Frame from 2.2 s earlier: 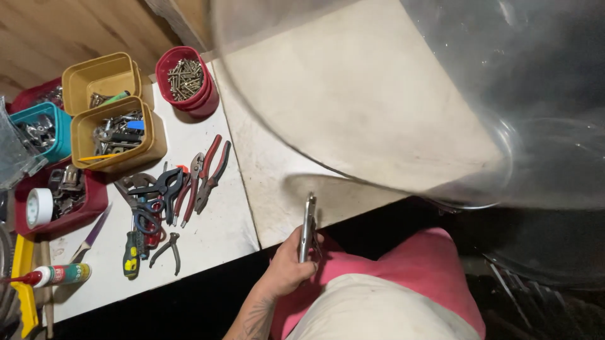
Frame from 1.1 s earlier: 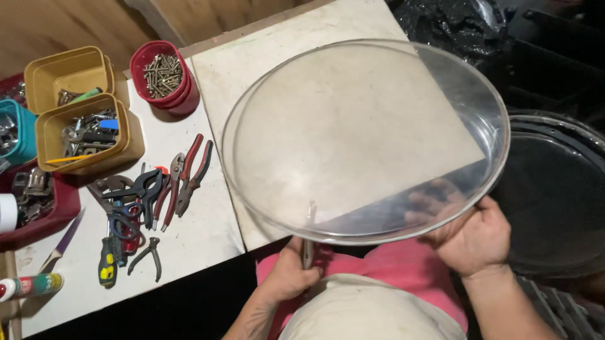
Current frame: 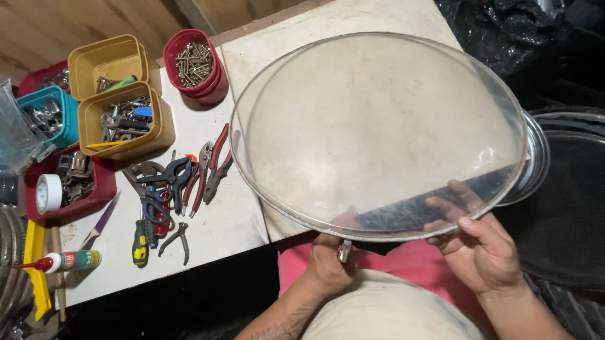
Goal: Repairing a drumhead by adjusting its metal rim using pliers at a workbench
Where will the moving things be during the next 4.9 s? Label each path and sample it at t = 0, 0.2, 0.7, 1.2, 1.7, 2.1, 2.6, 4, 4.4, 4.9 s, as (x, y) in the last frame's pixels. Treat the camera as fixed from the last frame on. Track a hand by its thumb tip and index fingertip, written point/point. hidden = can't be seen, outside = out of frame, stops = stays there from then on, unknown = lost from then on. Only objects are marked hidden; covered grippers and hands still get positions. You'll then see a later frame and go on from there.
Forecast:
clear drumhead with metal rim: (378, 136) (379, 140) (382, 140) (378, 140) (379, 140) (382, 138) (374, 130) (397, 129) (387, 132) (384, 129)
silver locking pliers: (345, 248) (344, 251) (348, 252) (349, 251) (352, 253) (350, 250) (350, 240) (367, 243) (367, 245) (359, 239)
left hand: (349, 251)/(355, 219) (352, 244)/(363, 236) (354, 239)/(363, 236) (356, 242)/(364, 236) (367, 239)/(383, 237) (363, 242)/(372, 231) (361, 238)/(362, 236) (381, 242)/(388, 236) (386, 237)/(399, 225) (372, 228)/(370, 234)
right hand: (464, 222)/(452, 185) (469, 225)/(454, 185) (469, 229)/(448, 192) (443, 236)/(420, 210) (435, 237)/(410, 217) (431, 239)/(407, 217) (375, 263)/(368, 264) (417, 234)/(392, 226) (398, 241)/(386, 233) (390, 236)/(376, 226)

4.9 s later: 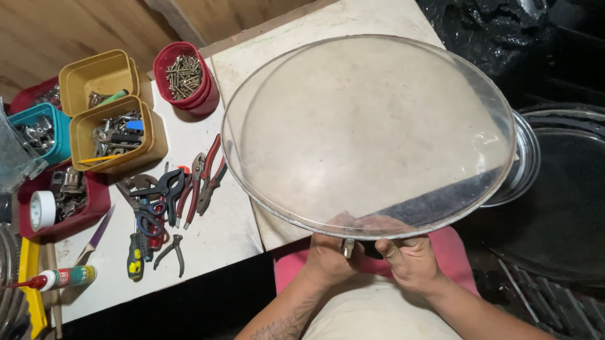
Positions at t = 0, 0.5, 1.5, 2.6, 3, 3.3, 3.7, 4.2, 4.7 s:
clear drumhead with metal rim: (369, 136) (369, 123) (336, 71) (331, 70) (331, 72) (330, 76) (328, 79) stops
silver locking pliers: (348, 246) (343, 232) (321, 173) (324, 174) (326, 174) (328, 180) (331, 179) (332, 178) (328, 180)
left hand: (360, 235)/(359, 240) (353, 225)/(356, 224) (330, 181)/(328, 178) (335, 179)/(334, 178) (337, 175)/(336, 171) (338, 185)/(333, 186) (340, 187)/(336, 187) (344, 183)/(344, 176) (340, 183)/(337, 180)
right hand: (378, 243)/(365, 232) (371, 226)/(357, 217) (332, 154)/(327, 146) (354, 147)/(341, 145) (344, 152)/(333, 155) (336, 157)/(330, 155) (323, 162)/(326, 163) (369, 147)/(363, 151) (356, 154)/(347, 160)

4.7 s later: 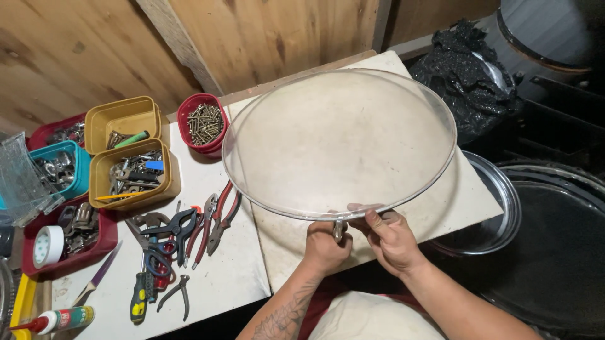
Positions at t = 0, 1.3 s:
left hand: (350, 233)/(347, 230) (363, 235)/(356, 213)

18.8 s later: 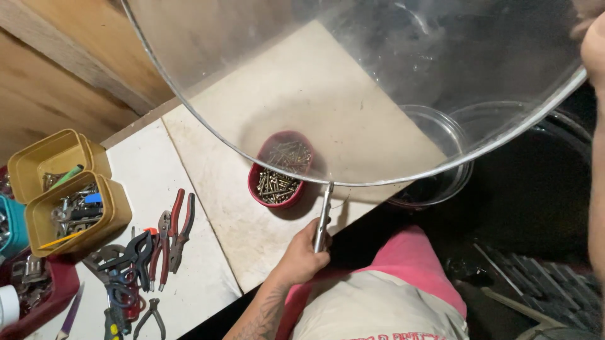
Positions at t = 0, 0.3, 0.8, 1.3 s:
left hand: (322, 256)/(330, 233) (309, 257)/(321, 224) (317, 258)/(328, 231) (324, 254)/(333, 222)
right hand: outside/(578, 25) (590, 19)/(566, 27) (592, 22)/(569, 33) (591, 27)/(571, 33)

